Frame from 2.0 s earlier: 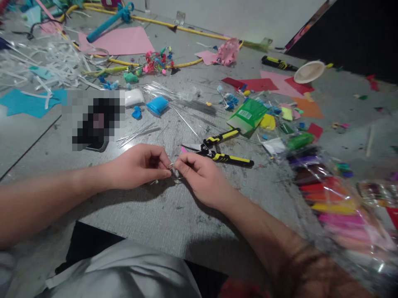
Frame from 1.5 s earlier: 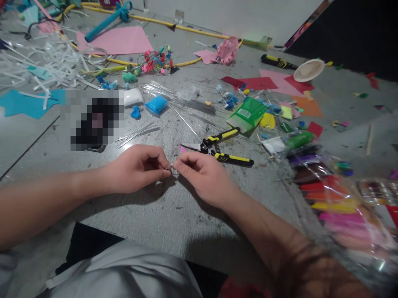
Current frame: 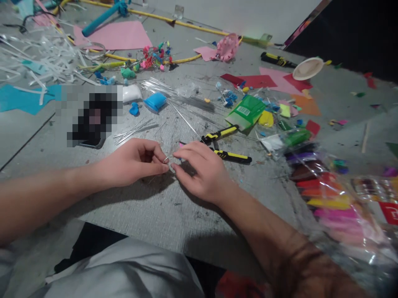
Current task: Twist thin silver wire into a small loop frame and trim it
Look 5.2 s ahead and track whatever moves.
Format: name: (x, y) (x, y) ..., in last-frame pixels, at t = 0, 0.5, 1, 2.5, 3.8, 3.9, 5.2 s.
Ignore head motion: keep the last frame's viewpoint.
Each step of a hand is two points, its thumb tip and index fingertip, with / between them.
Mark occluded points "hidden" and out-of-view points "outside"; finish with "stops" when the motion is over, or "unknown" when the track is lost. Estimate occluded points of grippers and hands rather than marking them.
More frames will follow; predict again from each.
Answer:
thin silver wire loop: (169, 164) (170, 167) (174, 171) (171, 166) (166, 169) (166, 170) (170, 168)
right hand: (176, 166)/(169, 160) (175, 168)/(168, 170) (174, 162)/(177, 168) (178, 165)/(170, 162) (174, 175)/(168, 165) (175, 175)/(168, 168) (173, 157)/(175, 170)

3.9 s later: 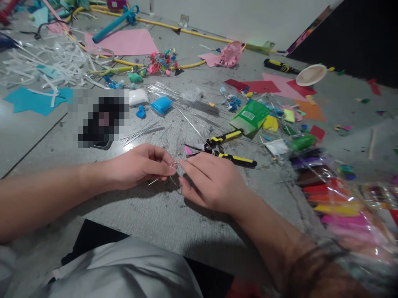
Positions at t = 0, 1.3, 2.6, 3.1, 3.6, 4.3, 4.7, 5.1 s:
thin silver wire loop: (173, 172) (177, 170) (180, 169) (176, 167) (178, 169) (179, 166) (175, 171) (171, 182)
left hand: (179, 173)/(173, 171) (180, 178)/(173, 173) (179, 172)/(171, 170) (178, 169)/(174, 167) (178, 173)/(172, 171) (180, 167)/(175, 165) (182, 156)/(177, 166) (184, 170)/(177, 173)
right hand: (182, 177)/(175, 169) (180, 159)/(181, 172) (177, 162)/(184, 171) (186, 171)/(178, 163) (186, 167)/(178, 169) (182, 159)/(182, 161) (187, 165)/(180, 170) (187, 168)/(181, 154)

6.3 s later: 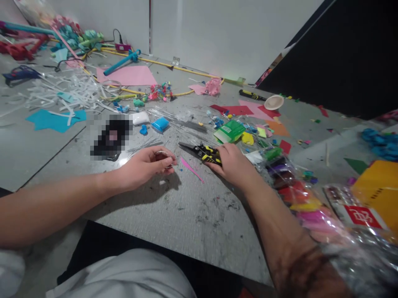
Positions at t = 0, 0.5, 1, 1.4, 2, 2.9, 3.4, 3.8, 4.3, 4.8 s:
thin silver wire loop: (165, 160) (158, 151) (155, 151) (156, 155) (159, 158) (162, 162) (171, 172) (176, 174) (178, 179) (178, 179)
yellow and black cutting pliers: (206, 154) (196, 167) (196, 171) (199, 172) (200, 170) (208, 155) stops
left hand: (177, 160)/(173, 160) (171, 155)/(166, 156) (168, 155)/(163, 155) (169, 158)/(165, 161) (172, 163)/(166, 164) (177, 162)/(171, 162) (181, 169)/(171, 170) (181, 171)/(174, 173) (182, 172)/(175, 179) (183, 175)/(175, 181)
right hand: (208, 161)/(214, 153) (195, 176)/(192, 161) (197, 178)/(194, 164) (199, 178)/(197, 166) (199, 171)/(199, 169) (170, 178)/(171, 182) (180, 171)/(178, 175) (178, 176)/(178, 169) (182, 176)/(177, 174) (184, 176)/(177, 177)

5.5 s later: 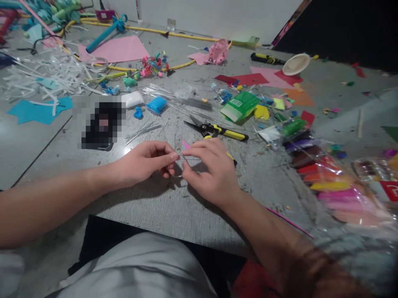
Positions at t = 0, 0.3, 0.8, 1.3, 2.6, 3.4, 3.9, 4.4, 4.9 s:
left hand: (185, 155)/(176, 166) (186, 158)/(175, 167) (184, 156)/(172, 161) (183, 159)/(175, 161) (181, 164)/(178, 164) (181, 165)/(176, 168) (178, 169)/(175, 170) (176, 168)/(174, 169) (175, 162)/(172, 164)
right hand: (186, 160)/(181, 157) (182, 163)/(184, 157) (176, 164)/(184, 154) (182, 160)/(180, 164) (182, 159)/(178, 157) (179, 166)/(176, 159) (176, 165)/(175, 163) (180, 167)/(172, 166) (179, 153)/(177, 165)

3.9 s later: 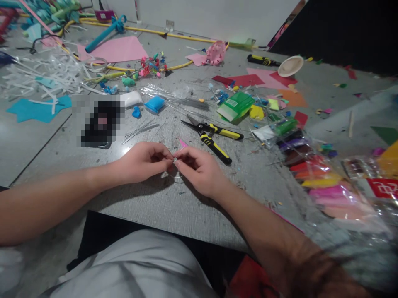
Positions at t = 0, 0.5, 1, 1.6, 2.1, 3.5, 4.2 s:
right hand: (173, 163)/(173, 161) (177, 165)/(169, 164) (175, 151)/(174, 163) (171, 159)/(184, 173) (170, 170)/(185, 171) (178, 162)/(179, 165) (188, 163)/(174, 158)

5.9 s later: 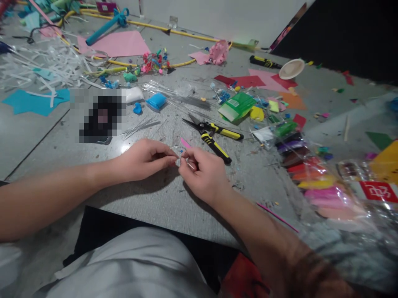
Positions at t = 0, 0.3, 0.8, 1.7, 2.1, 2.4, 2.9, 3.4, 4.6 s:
thin silver wire loop: (179, 157) (178, 155) (179, 151) (177, 148) (178, 150) (178, 150) (180, 152) (181, 146) (176, 153)
left hand: (177, 163)/(176, 165) (178, 161)/(170, 168) (179, 154)/(172, 160) (99, 128)/(84, 124) unknown
right hand: (181, 161)/(182, 163) (176, 161)/(181, 164) (179, 154)/(184, 159) (178, 151)/(185, 156) (180, 151)/(187, 155) (180, 151)/(185, 155) (181, 150)/(186, 156) (182, 148)/(185, 153) (172, 161)/(177, 160)

